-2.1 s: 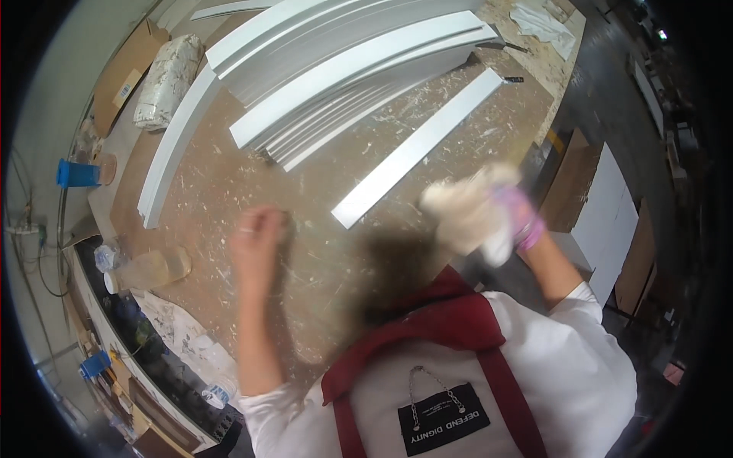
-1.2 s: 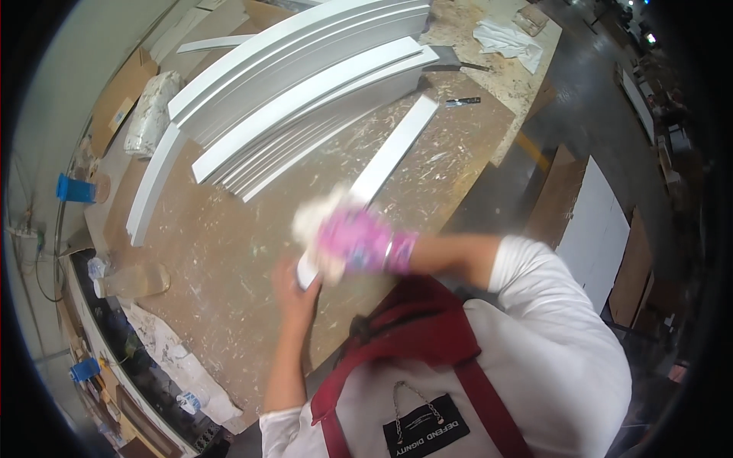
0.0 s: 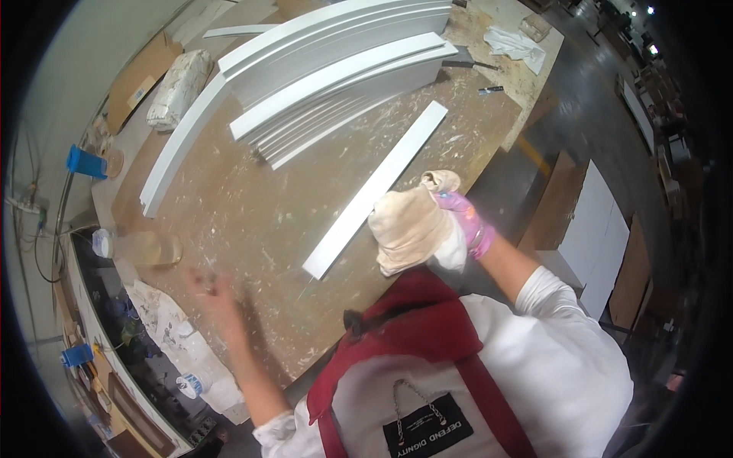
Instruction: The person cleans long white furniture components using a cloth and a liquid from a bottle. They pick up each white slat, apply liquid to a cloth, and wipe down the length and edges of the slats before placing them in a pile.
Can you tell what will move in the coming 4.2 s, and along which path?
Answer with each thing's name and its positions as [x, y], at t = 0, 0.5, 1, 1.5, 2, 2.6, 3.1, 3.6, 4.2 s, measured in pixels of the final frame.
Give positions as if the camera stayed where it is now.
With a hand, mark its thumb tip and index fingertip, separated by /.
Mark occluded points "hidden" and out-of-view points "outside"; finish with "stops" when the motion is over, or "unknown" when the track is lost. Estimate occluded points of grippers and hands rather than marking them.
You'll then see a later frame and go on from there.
cream wiping cloth: [415, 226] [322, 261] [316, 261] [313, 278] [386, 220] [313, 243] [322, 220] [336, 211] [387, 144]
clear plastic bottle with white cap: [143, 248] [147, 231] [229, 264] [238, 313] [158, 285] stops
long white slat: [379, 183] [379, 183] [379, 183] [379, 183] [379, 183] [379, 183] [349, 202] [366, 189] [380, 175]
left hand: [224, 275]/[195, 271] [159, 229]/[136, 223] [229, 266]/[248, 236] [248, 309]/[261, 282] [171, 281]/[146, 278] [331, 277]/[299, 261] [333, 270]/[308, 257] [331, 271]/[309, 260] [323, 283]/[298, 271]
right hand: [435, 196]/[414, 194] [346, 246]/[323, 239] [333, 241]/[309, 229] [327, 252]/[300, 257] [422, 207]/[391, 200] [340, 254]/[314, 236] [339, 237]/[330, 230] [352, 219]/[350, 211] [395, 151]/[396, 148]

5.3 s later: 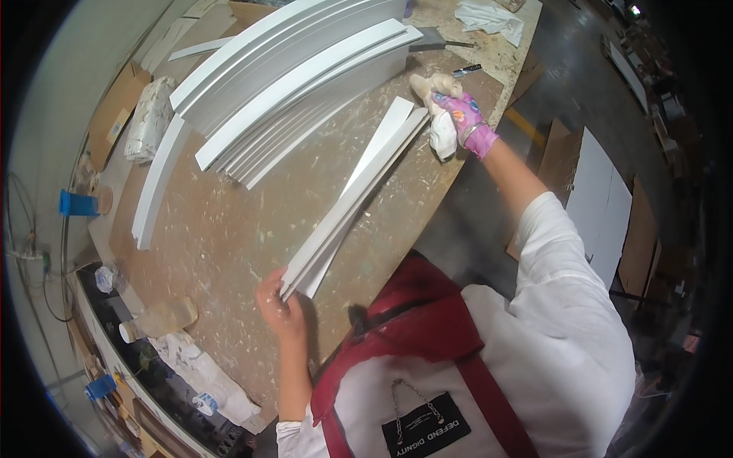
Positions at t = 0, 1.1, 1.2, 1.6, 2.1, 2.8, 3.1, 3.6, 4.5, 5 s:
cream wiping cloth: [439, 105] [360, 163] [326, 236] [314, 284] [323, 224] [444, 82] [303, 270] [413, 104] [317, 288] [330, 302]
long white slat: [356, 195] [329, 223] [330, 214] [326, 229] [351, 185] [356, 185] [355, 186] [345, 202] [363, 217] [368, 202]
left hand: [285, 289]/[280, 283] [323, 290]/[283, 276] [324, 288]/[281, 275] [318, 290]/[290, 271] [318, 301]/[296, 286] [319, 292]/[297, 278] [321, 293]/[297, 280] [313, 286]/[294, 275] [332, 288]/[324, 278] [321, 310]/[307, 303]
right hand: [434, 93]/[434, 83] [364, 186]/[354, 170] [343, 246]/[329, 230] [323, 290]/[310, 277] [336, 218]/[331, 204] [440, 75]/[444, 74] [326, 273]/[318, 260] [415, 99]/[405, 96] [342, 291]/[327, 272] [327, 308]/[304, 300]

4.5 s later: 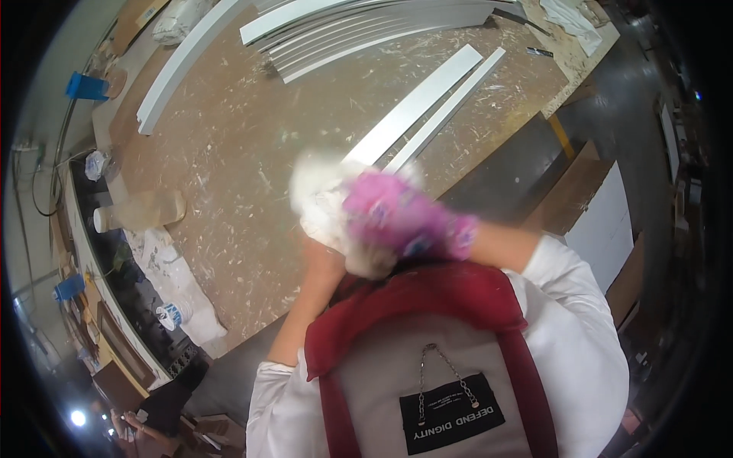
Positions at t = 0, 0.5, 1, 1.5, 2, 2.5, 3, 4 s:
cream wiping cloth: [334, 206] [350, 225] [489, 74] [481, 82] [400, 183] [412, 163] [417, 155] [477, 114]
long white slat: [421, 137] [438, 119] [423, 139] [443, 132] [451, 143] [438, 152] [398, 198] [401, 197]
left hand: [347, 213]/[341, 200] [332, 233]/[318, 220] [315, 252]/[308, 242] [357, 226]/[354, 194] [377, 227]/[374, 211] [355, 202]/[371, 225] [355, 205]/[368, 230] [359, 206]/[372, 224]
right hand: [361, 217]/[351, 192] [344, 230]/[321, 214] [493, 76]/[487, 67] [484, 74]/[488, 66] [412, 186]/[405, 166] [422, 166]/[419, 150] [437, 141]/[435, 123] [469, 130]/[467, 119]

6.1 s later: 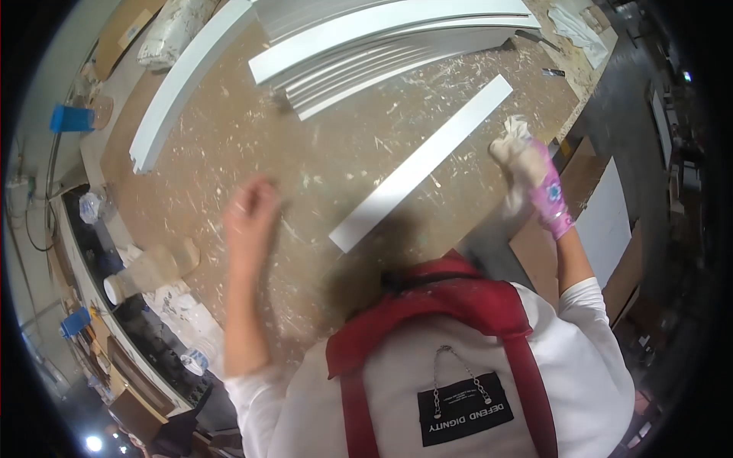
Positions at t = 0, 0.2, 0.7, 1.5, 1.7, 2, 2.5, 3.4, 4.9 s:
cream wiping cloth: [518, 158] [480, 138] [387, 156] [508, 62] [468, 90] [509, 80] [433, 132] [425, 129] [457, 145]
long white slat: [425, 159] [417, 160] [431, 148] [428, 156] [422, 160] [432, 156] [414, 171] [417, 166] [429, 178]
left hand: [254, 180]/[245, 160] [348, 249]/[319, 221] [353, 241]/[316, 216] [339, 253]/[305, 224] [342, 253]/[310, 227] [343, 250]/[313, 226] [350, 245]/[310, 217] [388, 251]/[373, 224] [349, 245]/[334, 231]
right hand: [524, 156]/[523, 142] [468, 172]/[457, 138] [392, 199]/[386, 187] [501, 67]/[502, 70] [481, 100]/[478, 87] [500, 85]/[499, 74] [419, 174]/[414, 163] [423, 152]/[413, 143] [452, 173]/[439, 148]

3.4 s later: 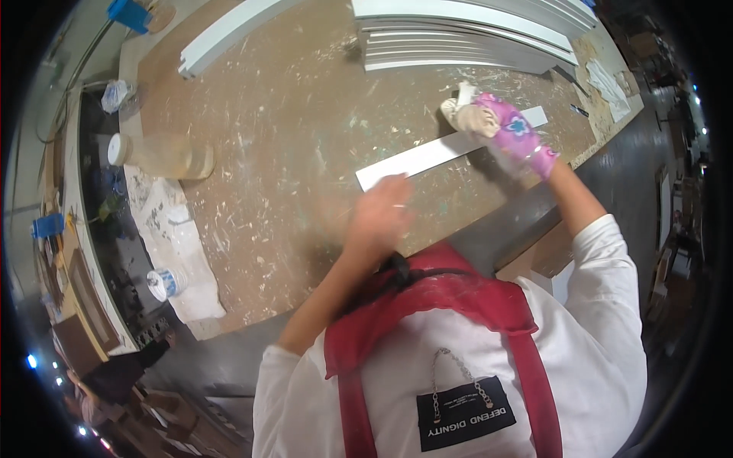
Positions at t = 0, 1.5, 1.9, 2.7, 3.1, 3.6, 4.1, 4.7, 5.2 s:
cream wiping cloth: [470, 114] [499, 125] [496, 137] [553, 145] [433, 157] [533, 130] [468, 131] [378, 165] [375, 163]
long white slat: [454, 145] [453, 162] [459, 160] [434, 152] [460, 158] [428, 151] [437, 155] [447, 151] [453, 149]
left hand: [408, 212]/[406, 177] [371, 199]/[360, 182] [378, 199]/[372, 189] [344, 193]/[346, 166] [362, 214]/[352, 178] [363, 210]/[350, 180] [361, 209]/[353, 181] [362, 208]/[340, 164] [366, 209]/[339, 162]
right hand: [463, 133]/[456, 124] [489, 147]/[484, 123] [474, 149]/[475, 142] [558, 136]/[557, 129] [442, 198]/[432, 174] [530, 126]/[528, 115] [451, 154]/[449, 142] [398, 200]/[391, 192] [380, 203]/[371, 197]

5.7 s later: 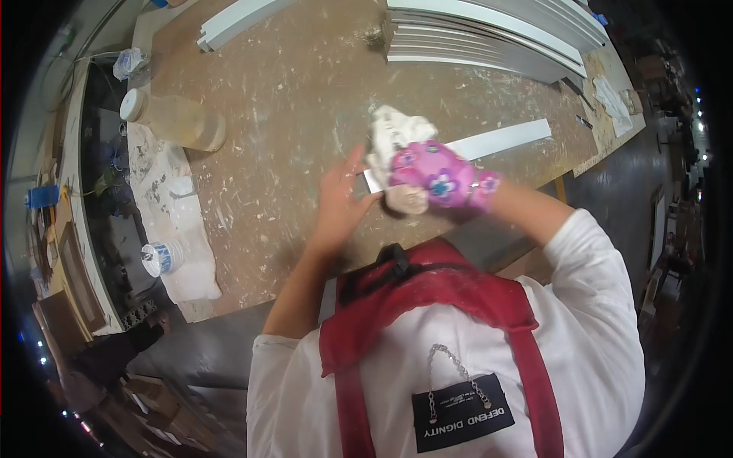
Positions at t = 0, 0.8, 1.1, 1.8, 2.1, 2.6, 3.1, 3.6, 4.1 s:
cream wiping cloth: [399, 149] [426, 149] [568, 140] [348, 150] [394, 152] [351, 138] [353, 124] [474, 130] [465, 124]
long white slat: [464, 150] [470, 149] [468, 149] hidden hidden hidden [439, 156] [447, 157] [439, 156]
left hand: [377, 193]/[361, 146] [360, 197]/[351, 158] [366, 197]/[365, 157] [492, 180]/[488, 158] [492, 181]/[488, 159] [497, 178]/[494, 150] [481, 191]/[479, 159] [370, 193]/[369, 167] [369, 194]/[365, 167]
right hand: [412, 187]/[400, 178] [445, 162]/[445, 153] [565, 128]/[560, 126] [371, 191]/[353, 185] [385, 161]/[372, 180] [355, 175]/[332, 165] [376, 128]/[356, 109] [469, 150]/[473, 132] [477, 143]/[476, 130]

